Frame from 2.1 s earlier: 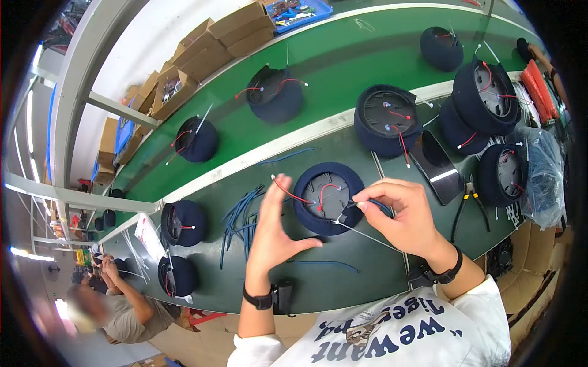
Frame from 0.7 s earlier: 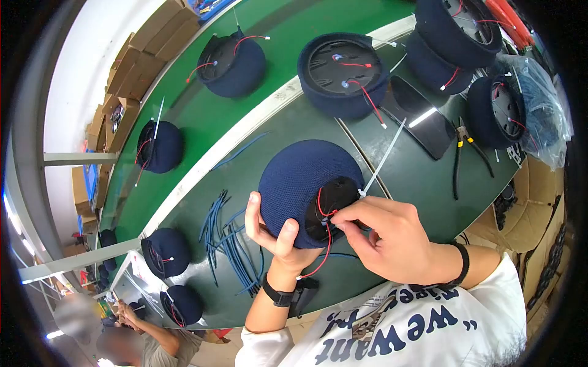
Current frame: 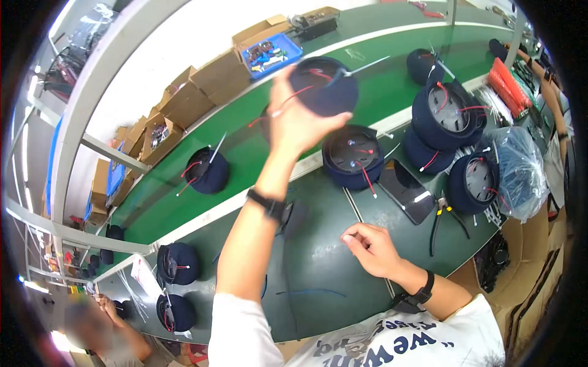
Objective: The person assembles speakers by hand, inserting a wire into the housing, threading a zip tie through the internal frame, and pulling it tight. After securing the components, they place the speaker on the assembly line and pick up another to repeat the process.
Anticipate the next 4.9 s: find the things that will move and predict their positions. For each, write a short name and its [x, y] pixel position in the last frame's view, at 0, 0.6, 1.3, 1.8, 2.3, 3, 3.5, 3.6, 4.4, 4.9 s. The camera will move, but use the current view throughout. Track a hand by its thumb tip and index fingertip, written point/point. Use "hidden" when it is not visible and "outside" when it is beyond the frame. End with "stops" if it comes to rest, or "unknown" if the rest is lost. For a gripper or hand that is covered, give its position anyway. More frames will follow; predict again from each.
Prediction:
navy fabric-covered speaker: [323, 87] [366, 107] stops
navy fabric-covered speaker: [268, 124] [268, 124] [310, 246] [308, 235] [300, 227] [299, 227] [300, 227] [299, 228] [299, 236] [299, 235]
left hand: [341, 113]/[290, 65] [318, 122]/[283, 86] [283, 273]/[324, 219] [363, 271]/[362, 258] [321, 256]/[323, 252] [318, 256]/[320, 252] [319, 255]/[320, 251] [323, 255]/[322, 249] [297, 287]/[267, 288] [309, 259]/[299, 228]
right hand: [346, 239]/[344, 238] [345, 245]/[344, 243] [363, 228]/[346, 233] [347, 236]/[339, 225] [344, 237]/[339, 234] [341, 239]/[339, 235] [340, 242]/[338, 236] [336, 246]/[333, 242] [340, 235]/[330, 203] [326, 261]/[298, 222]

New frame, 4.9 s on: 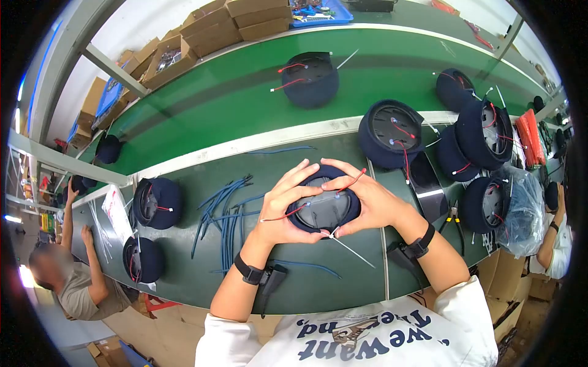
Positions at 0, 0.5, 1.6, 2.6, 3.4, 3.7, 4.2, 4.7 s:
short blue wire: hidden hidden hidden hidden hidden hidden [406, 209] [392, 206]
left hand: [322, 230]/[322, 192] [316, 253]/[314, 239] [325, 241]/[298, 167] [329, 238]/[323, 205] [243, 204]/[241, 195] [208, 190]/[206, 190] [340, 241]/[342, 237] [352, 248]/[351, 245]
right hand: [339, 237]/[323, 185] [352, 258]/[362, 241] [342, 201]/[339, 165] [350, 234]/[360, 230] [346, 234]/[354, 225] [367, 252]/[371, 259] [435, 192]/[409, 196] [416, 190]/[387, 167]

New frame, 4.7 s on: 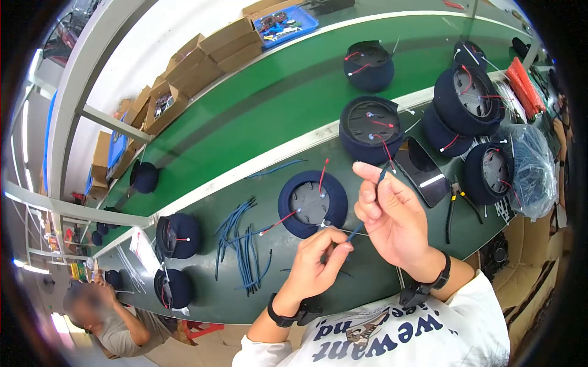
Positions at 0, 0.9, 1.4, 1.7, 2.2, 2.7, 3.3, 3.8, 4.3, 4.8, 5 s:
navy fabric-covered speaker: [312, 204] [314, 200] [327, 211] [339, 207] [334, 204] [328, 198] [321, 196] [308, 187] [254, 105] stops
navy fabric-covered speaker: [368, 66] [368, 66] [368, 66] [368, 66] [368, 66] [368, 66] [368, 66] [368, 66] [428, 51] [345, 35] [298, 137]
short blue wire: [372, 200] [357, 224] [366, 218] hidden hidden hidden [360, 223] hidden hidden hidden hidden
left hand: [347, 247]/[346, 244] [344, 241]/[331, 229] [324, 254]/[307, 191] [340, 233]/[328, 210] [322, 246]/[316, 239] [322, 244]/[289, 216] [315, 222]/[302, 234] [317, 210]/[284, 213] [274, 136]/[231, 112] [281, 155]/[240, 114] [306, 177]/[258, 132]
right hand: [383, 181]/[353, 165] [344, 231]/[340, 225] [353, 224]/[351, 217] [359, 241]/[359, 234] [350, 237]/[348, 233] [350, 231]/[346, 223] [351, 243]/[347, 224] [350, 235]/[345, 215] [406, 65]/[413, 53] [333, 61]/[336, 52] [281, 194]/[279, 164]

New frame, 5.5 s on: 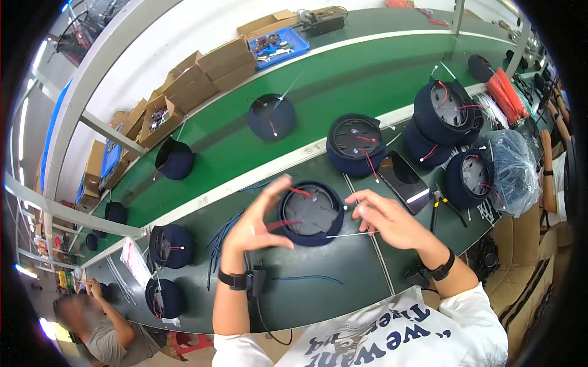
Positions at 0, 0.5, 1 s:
navy fabric-covered speaker: [311, 214] [313, 196] [311, 194]
left hand: [293, 243]/[290, 183] [333, 241]/[333, 233] [324, 221]/[321, 225]
right hand: [360, 210]/[352, 206] [343, 215]/[339, 211] [347, 214]/[344, 211]

